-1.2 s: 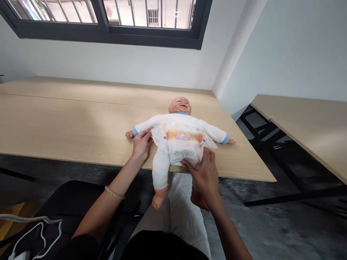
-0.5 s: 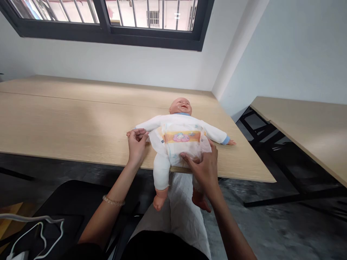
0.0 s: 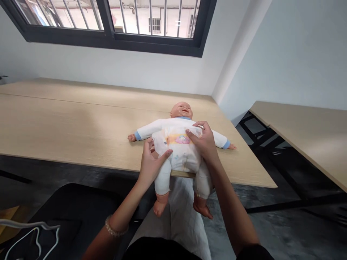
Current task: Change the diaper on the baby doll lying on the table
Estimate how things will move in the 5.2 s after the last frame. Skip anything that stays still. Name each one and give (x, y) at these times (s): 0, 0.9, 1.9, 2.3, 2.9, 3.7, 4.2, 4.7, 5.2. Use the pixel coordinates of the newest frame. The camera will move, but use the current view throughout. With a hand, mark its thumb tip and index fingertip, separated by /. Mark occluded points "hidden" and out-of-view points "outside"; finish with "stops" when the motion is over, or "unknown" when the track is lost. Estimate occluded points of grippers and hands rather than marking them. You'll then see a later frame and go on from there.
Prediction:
left hand: (172, 150)/(159, 140) (167, 163)/(169, 147) (202, 153)/(205, 152) (204, 146)/(199, 147) (204, 145)/(200, 147) (202, 147)/(198, 130) (196, 143)/(192, 147) (190, 141)/(185, 146) (162, 119)/(153, 126)
right hand: (187, 131)/(195, 128) (189, 124)/(192, 119) (204, 155)/(206, 151) (205, 155)/(207, 154) (207, 143)/(203, 144) (188, 137)/(189, 137) (188, 134)/(196, 127) (190, 133)/(195, 130) (201, 119)/(203, 119)

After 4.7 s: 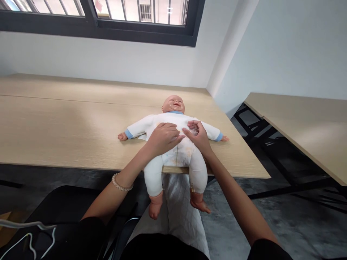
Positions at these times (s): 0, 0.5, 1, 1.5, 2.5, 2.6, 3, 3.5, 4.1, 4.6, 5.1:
left hand: (183, 137)/(180, 142) (153, 115)/(144, 123) (148, 141)/(150, 136) (152, 142)/(154, 137) (151, 127)/(150, 127) (152, 128)/(150, 128) (151, 139)/(153, 134) (153, 139)/(151, 137) (151, 131)/(150, 132) (150, 129)/(152, 133) (149, 129)/(151, 132)
right hand: (183, 128)/(189, 125) (195, 113)/(197, 113) (199, 108)/(200, 108) (194, 112)/(193, 112) (195, 113)/(194, 114) (195, 113)/(195, 114) (195, 113)/(194, 115) (194, 115)/(194, 115) (195, 110)/(195, 112) (152, 138)/(153, 139) (153, 136)/(160, 139)

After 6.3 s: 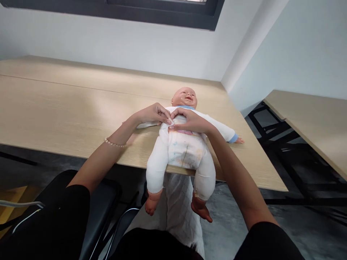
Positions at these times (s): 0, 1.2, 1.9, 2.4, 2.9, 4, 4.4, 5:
left hand: (172, 125)/(172, 124) (177, 126)/(176, 125) (182, 130)/(176, 121) (178, 125)/(177, 126) (179, 134)/(191, 124) (173, 162)/(171, 163) (172, 161)/(169, 162) (166, 164)/(167, 165)
right hand: (171, 129)/(171, 122) (174, 109)/(175, 115) (176, 106)/(174, 111) (191, 97)/(189, 101) (211, 97)/(209, 104) (192, 169)/(196, 166) (195, 167)/(196, 167) (197, 172)/(194, 168)

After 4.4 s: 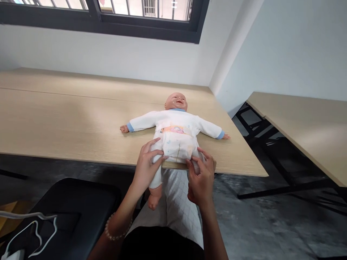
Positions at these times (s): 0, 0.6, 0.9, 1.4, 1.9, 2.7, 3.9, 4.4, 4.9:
left hand: (168, 157)/(165, 157) (163, 159)/(164, 161) (163, 161)/(163, 164) (167, 156)/(163, 156) (167, 150)/(164, 154) (149, 129)/(151, 132) unknown
right hand: (188, 160)/(189, 160) (190, 165)/(188, 162) (191, 165)/(188, 164) (189, 162)/(191, 160) (194, 155)/(193, 155) (200, 142)/(195, 140) (186, 113)/(177, 116) (186, 116)/(179, 118) (186, 117)/(179, 119)

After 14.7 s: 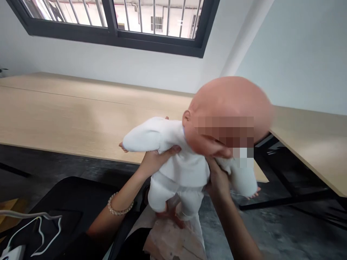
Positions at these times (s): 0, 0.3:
baby doll in white onesie: (184, 162) (182, 149)
left hand: (179, 146)/(173, 125) (173, 131)/(169, 121)
right hand: (204, 151)/(202, 149) (194, 136)/(194, 132)

